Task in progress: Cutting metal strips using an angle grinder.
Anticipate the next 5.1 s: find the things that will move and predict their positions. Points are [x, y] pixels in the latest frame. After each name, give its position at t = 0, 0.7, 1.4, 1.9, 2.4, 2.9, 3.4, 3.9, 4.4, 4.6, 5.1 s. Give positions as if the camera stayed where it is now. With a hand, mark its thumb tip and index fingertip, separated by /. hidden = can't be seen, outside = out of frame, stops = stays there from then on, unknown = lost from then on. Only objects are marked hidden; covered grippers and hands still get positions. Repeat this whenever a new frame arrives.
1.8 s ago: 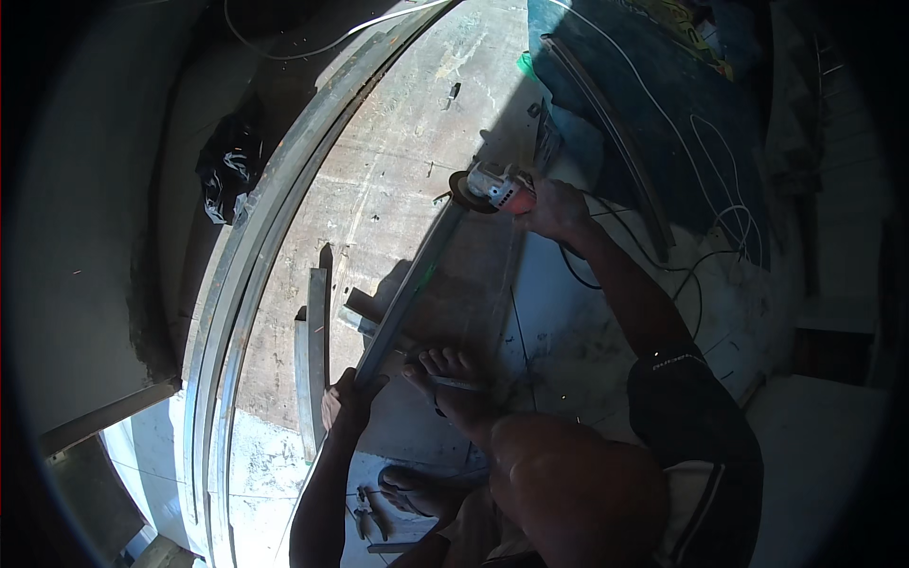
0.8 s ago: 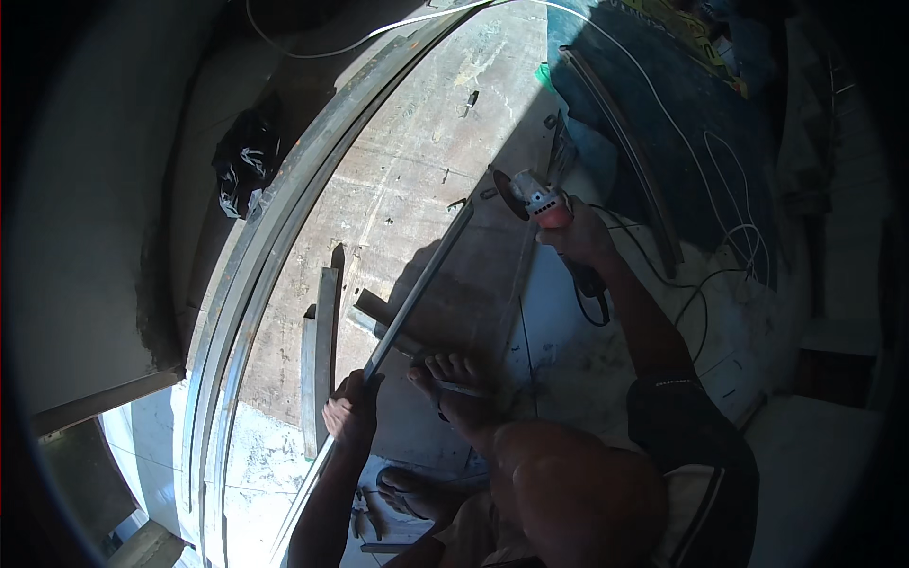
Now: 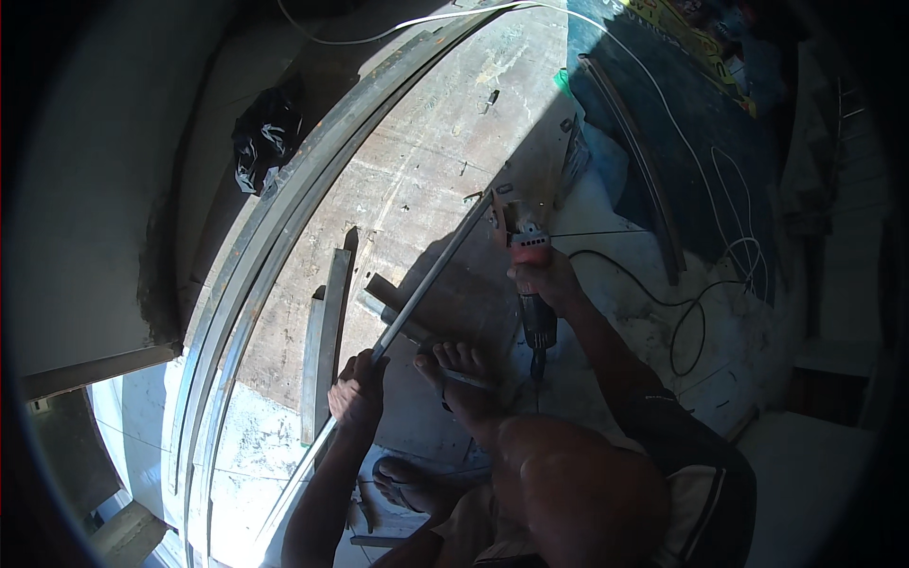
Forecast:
red angle grinder: [530, 254] [534, 247] [535, 245] [534, 243] [535, 240] [537, 240] [537, 238] stops
left hand: [383, 362]/[371, 356] [385, 360]/[368, 351] [383, 362]/[367, 349] [382, 359]/[368, 350] [380, 362]/[364, 353] [376, 361]/[365, 349] [376, 365]/[364, 373] [379, 362]/[370, 348] [365, 366]/[365, 350] [374, 360]/[362, 351] [376, 359]/[365, 349]
right hand: [512, 272]/[520, 261] [517, 266]/[524, 253] [517, 264]/[525, 251] [516, 262]/[523, 247] stops

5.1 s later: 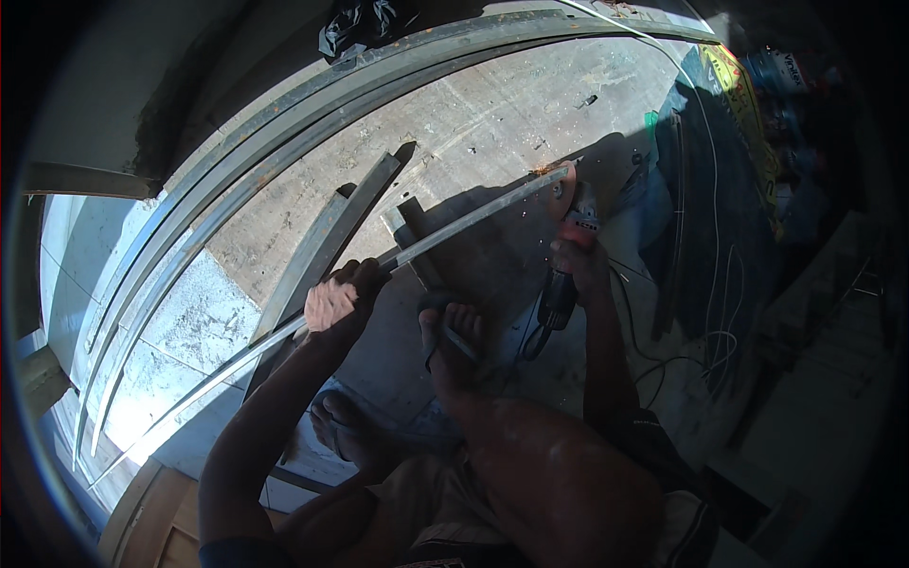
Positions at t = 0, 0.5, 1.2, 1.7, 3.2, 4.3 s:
red angle grinder: [577, 234] [576, 236] [581, 244] [621, 252] [611, 236] [597, 251]
left hand: [371, 284]/[362, 269] [378, 285]/[371, 265] [390, 288]/[373, 268] [387, 297]/[362, 287] stops
right hand: [555, 247]/[562, 236] [557, 247]/[563, 237] [562, 256]/[569, 245] [605, 268]/[614, 248] [602, 249]/[624, 223] [586, 264]/[612, 241]

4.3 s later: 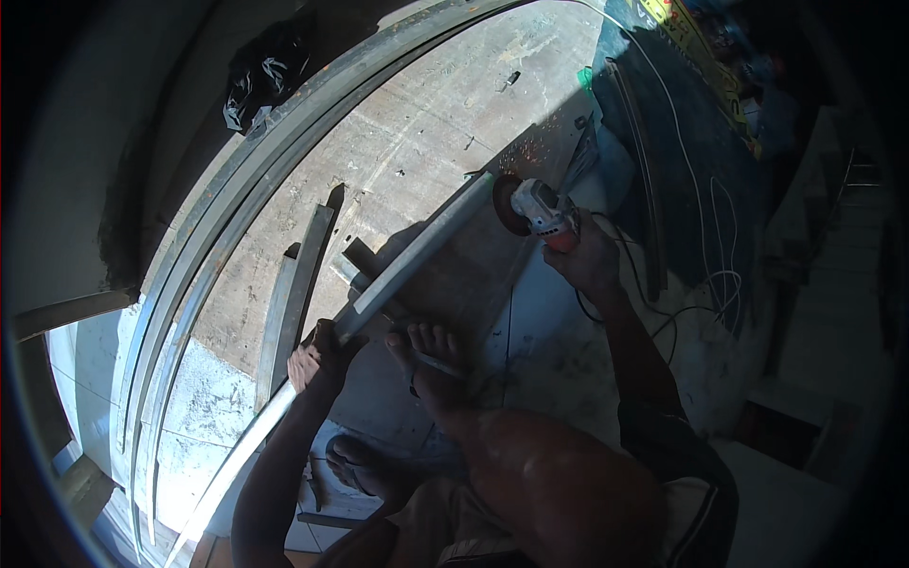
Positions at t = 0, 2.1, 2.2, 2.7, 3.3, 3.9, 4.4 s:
red angle grinder: [558, 234] [560, 212] [562, 225] [545, 242] [541, 240] [550, 223] [566, 230]
right hand: [549, 251]/[571, 218] [563, 233]/[577, 190] [554, 248]/[576, 203] [536, 256]/[562, 215] [529, 256]/[556, 212] [537, 239]/[564, 203] [558, 245]/[583, 211]

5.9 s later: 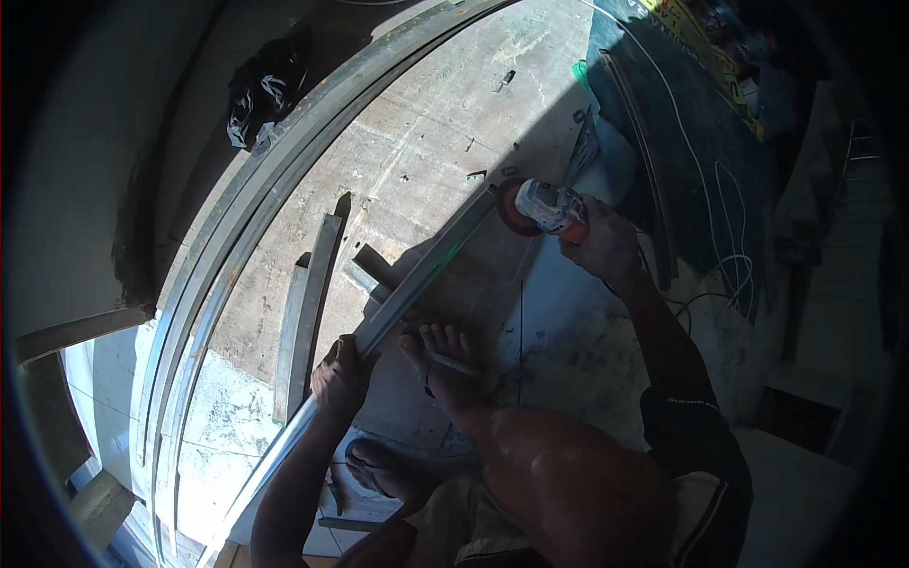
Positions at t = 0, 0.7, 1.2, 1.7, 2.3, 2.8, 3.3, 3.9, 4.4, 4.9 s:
red angle grinder: [568, 224] [593, 237] [577, 222] [589, 188] [570, 244] [548, 242] [564, 242] [552, 241] [547, 241] [544, 244]
long metal tube: [355, 349] [326, 382] [278, 362] [248, 335] [261, 289] stops
short metal tube: [315, 288] [315, 288] [315, 288] [315, 288] [315, 356] [326, 320] [320, 292] [376, 134] stops
left hand: [374, 356]/[353, 342] [363, 378]/[337, 361] [341, 287]/[344, 302] [338, 213]/[328, 199] [316, 383]/[302, 372] [325, 381]/[305, 372] [300, 386]/[285, 369] [304, 230]/[299, 196] [313, 214]/[308, 194] [306, 216]/[301, 209]
right hand: [569, 242]/[583, 204] [572, 252]/[589, 229] [557, 230]/[551, 215] [424, 328]/[449, 307] [434, 327]/[441, 312] [527, 257]/[534, 248] [543, 252]/[548, 246] [529, 253]/[536, 245] [525, 253]/[534, 246] [522, 256]/[532, 250]

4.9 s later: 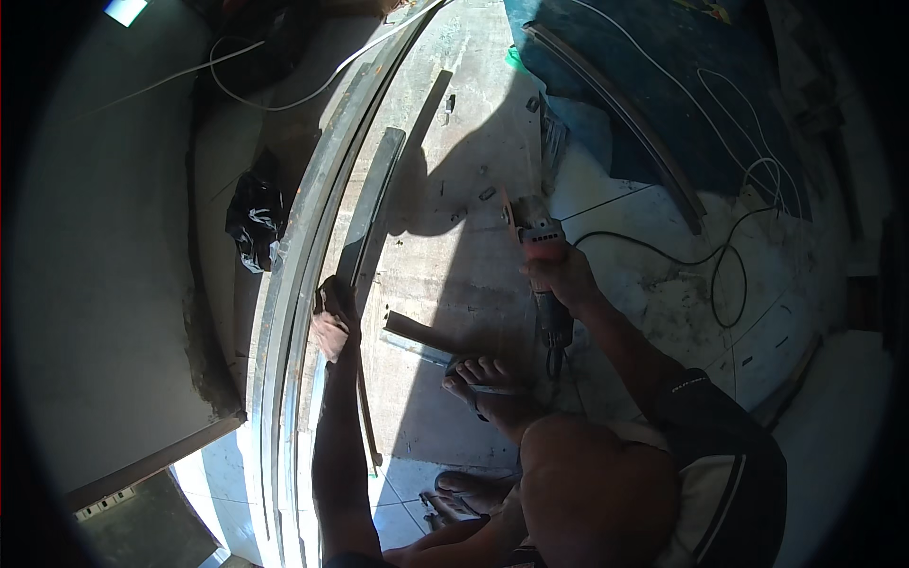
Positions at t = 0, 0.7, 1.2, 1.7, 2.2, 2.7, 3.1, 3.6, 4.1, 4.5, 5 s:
red angle grinder: [544, 248] [539, 252] [539, 252] [529, 256] [523, 257] [430, 343] [377, 410] [388, 400] [394, 386] [385, 406] [383, 407]
long metal tube: [318, 372] [318, 372] [318, 372] [318, 372] [318, 372] [318, 372] [324, 460] stops
short metal tube: [368, 202] [367, 201] [372, 202] [372, 205] [372, 234] stops
left hand: [337, 304]/[330, 300] [336, 302]/[320, 281] [343, 302]/[327, 284] [353, 308]/[328, 291] [357, 314]/[325, 296] [314, 449]/[294, 440] [333, 448]/[315, 443] stops
right hand: [526, 269]/[536, 259] [521, 272]/[530, 260] [520, 273]/[528, 260] [511, 279]/[520, 263] [508, 281]/[515, 265] [433, 365]/[424, 341] [377, 434]/[379, 404] [388, 420]/[393, 399] [409, 410]/[402, 394] [399, 425]/[387, 409] [382, 427]/[385, 399]

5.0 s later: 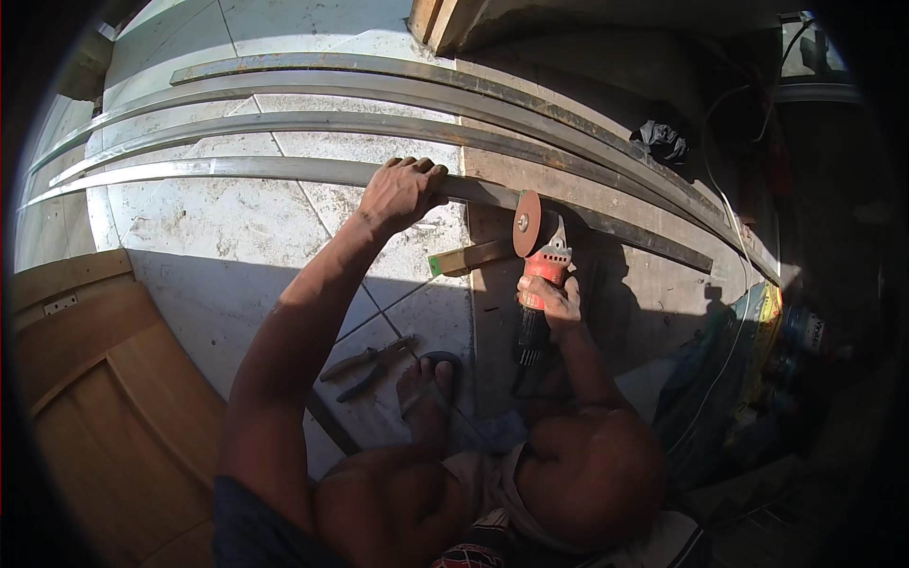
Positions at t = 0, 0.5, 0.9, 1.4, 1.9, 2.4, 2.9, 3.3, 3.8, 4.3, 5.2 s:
red angle grinder: [543, 275] [542, 271] [575, 288] [587, 298] [605, 301] [602, 300] [596, 298] [598, 316] [579, 309] [600, 319] [652, 345]
long metal tube: [391, 179] [391, 179] [384, 178] [373, 164] [439, 146] [431, 140] [434, 143] [424, 162] [379, 172] [376, 174] [428, 214]
short metal tube: [622, 230] [622, 230] [622, 230] [622, 230] [622, 230] [622, 230] [622, 230] [622, 230] [622, 230] [622, 230] [676, 271]
left hand: [447, 196]/[440, 177] [446, 196]/[441, 178] [441, 198]/[438, 173] [417, 200]/[429, 164] [500, 205]/[529, 172] [493, 192]/[514, 172] [499, 196]/[517, 175] [495, 211]/[522, 169] [453, 204]/[457, 168] [452, 199]/[433, 179] [553, 248]/[533, 238]
right hand: [524, 279]/[536, 270] [523, 283]/[525, 275] [561, 291]/[560, 279] [573, 308]/[577, 289] [597, 312]/[591, 297] [595, 311]/[594, 290] [588, 309]/[588, 289] [591, 317]/[587, 305] [562, 318]/[568, 297] [604, 330]/[603, 321] [651, 336]/[652, 343]

